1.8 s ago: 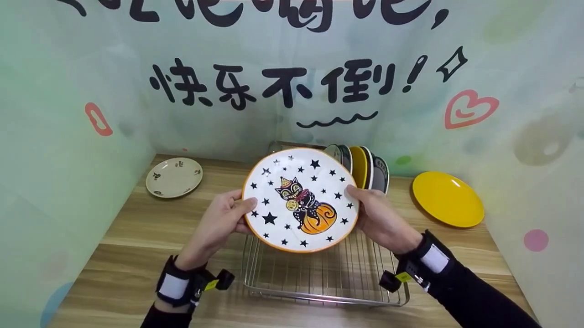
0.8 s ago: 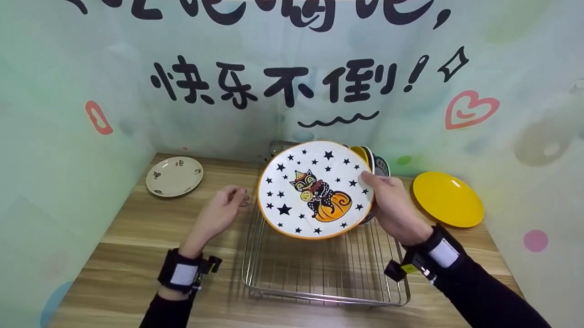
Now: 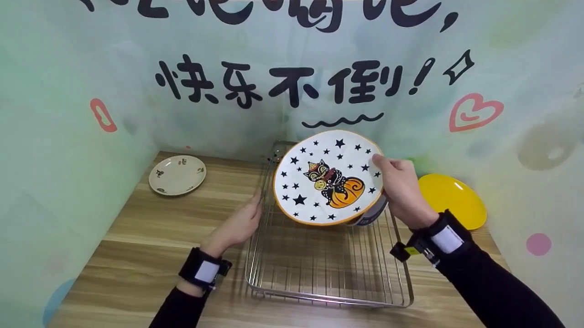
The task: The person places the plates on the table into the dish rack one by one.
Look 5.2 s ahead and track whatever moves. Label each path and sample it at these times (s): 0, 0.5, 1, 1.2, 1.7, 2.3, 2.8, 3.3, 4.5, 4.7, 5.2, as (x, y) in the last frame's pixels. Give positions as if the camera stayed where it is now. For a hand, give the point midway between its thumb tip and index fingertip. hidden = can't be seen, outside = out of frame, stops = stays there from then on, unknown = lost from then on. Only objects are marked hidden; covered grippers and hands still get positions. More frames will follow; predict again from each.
white plate with cat, pumpkin and stars: (328, 178) (329, 179) (331, 179) (332, 174) (337, 168) (332, 168) (325, 171) (322, 171) (313, 179) stops
right hand: (367, 152) (362, 152) (363, 143) (364, 138) (369, 134) (355, 132) (346, 139) (343, 137) (332, 145) stops

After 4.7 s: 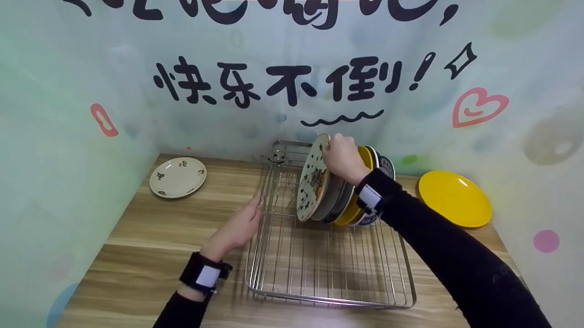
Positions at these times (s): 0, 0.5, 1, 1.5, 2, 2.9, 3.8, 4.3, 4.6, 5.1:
right hand: (330, 144) (330, 144) (335, 148) (379, 151) (406, 172) (428, 220) (444, 225) (445, 221) stops

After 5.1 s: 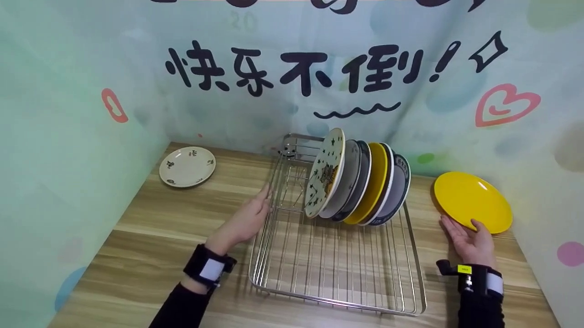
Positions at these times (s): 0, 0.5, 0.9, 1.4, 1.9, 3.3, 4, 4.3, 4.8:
yellow plate: (473, 202) (473, 202) (473, 202) (472, 203) (469, 201) (477, 183) (479, 155) (475, 144) (450, 132)
right hand: (464, 215) (457, 208) (453, 209) (455, 210) (455, 210) (474, 205) (484, 181) (483, 172) (470, 161)

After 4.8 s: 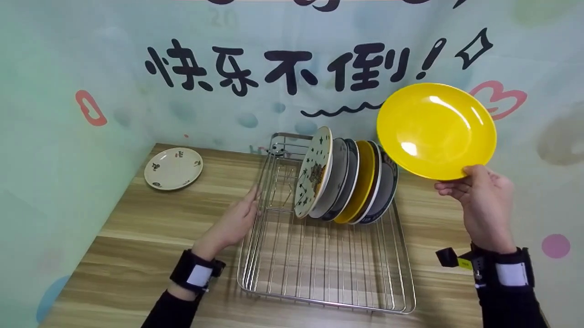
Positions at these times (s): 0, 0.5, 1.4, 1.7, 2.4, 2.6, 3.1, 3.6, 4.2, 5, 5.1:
yellow plate: (436, 131) (398, 126) (328, 135) (317, 139) (307, 154) (309, 152) (308, 157) (304, 164) (298, 174) stops
right hand: (456, 160) (434, 141) (360, 123) (348, 125) (318, 122) (317, 120) (314, 126) (312, 132) (302, 141) stops

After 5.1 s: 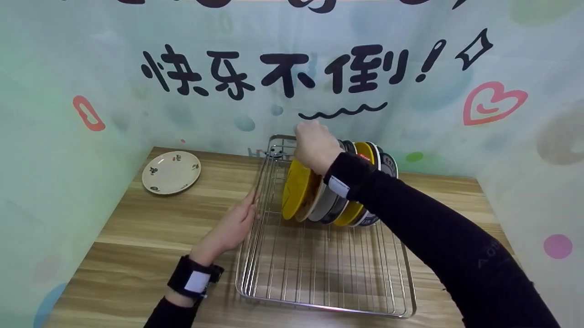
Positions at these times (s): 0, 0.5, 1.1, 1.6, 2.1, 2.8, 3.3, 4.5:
left hand: (254, 187) (253, 185) (254, 186) (254, 188) (254, 187) (254, 188) (208, 178) (179, 189)
right hand: (299, 141) (302, 124) (343, 131) (402, 177) (392, 206) stops

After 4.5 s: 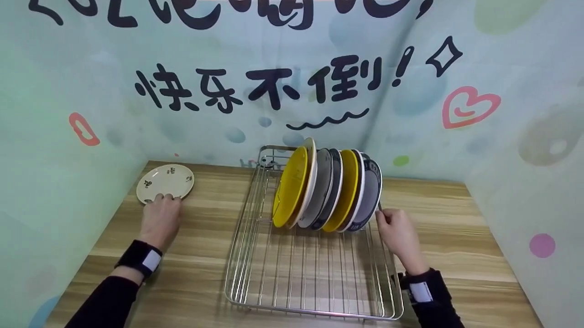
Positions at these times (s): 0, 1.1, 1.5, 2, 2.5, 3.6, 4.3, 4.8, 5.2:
small cream plate with floral motifs: (165, 184) (166, 184) (164, 182) (168, 175) (172, 156) (233, 150) (275, 169) (303, 183) (317, 195)
left hand: (173, 201) (173, 198) (167, 192) (166, 182) (166, 171) (215, 178) (252, 194) (276, 206) (291, 216)
right hand: (380, 214) (380, 213) (379, 213) (380, 213) (381, 213) (383, 201) (382, 198) (365, 189) (358, 195)

